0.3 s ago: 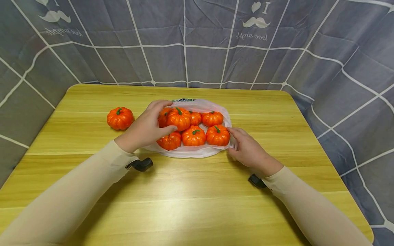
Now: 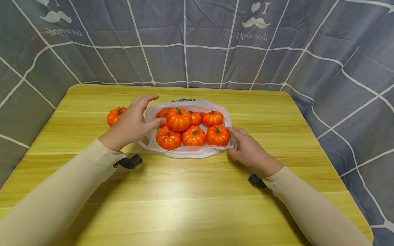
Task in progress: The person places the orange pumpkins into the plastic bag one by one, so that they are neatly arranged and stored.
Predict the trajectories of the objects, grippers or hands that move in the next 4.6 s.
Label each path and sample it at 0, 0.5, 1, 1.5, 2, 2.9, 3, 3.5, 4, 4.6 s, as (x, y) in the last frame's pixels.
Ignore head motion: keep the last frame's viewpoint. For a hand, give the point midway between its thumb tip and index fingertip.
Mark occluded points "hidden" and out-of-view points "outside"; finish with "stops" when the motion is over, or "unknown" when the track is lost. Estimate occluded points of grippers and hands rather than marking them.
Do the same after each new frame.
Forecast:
small orange pumpkin: (116, 117) (116, 117) (116, 117) (123, 117) (121, 102) (212, 121) stops
left hand: (159, 108) (117, 104) (115, 114) (125, 112) (122, 97) (211, 117) (212, 117) (210, 119) (209, 120) unknown
right hand: (226, 138) (226, 136) (228, 135) (230, 134) (232, 131) stops

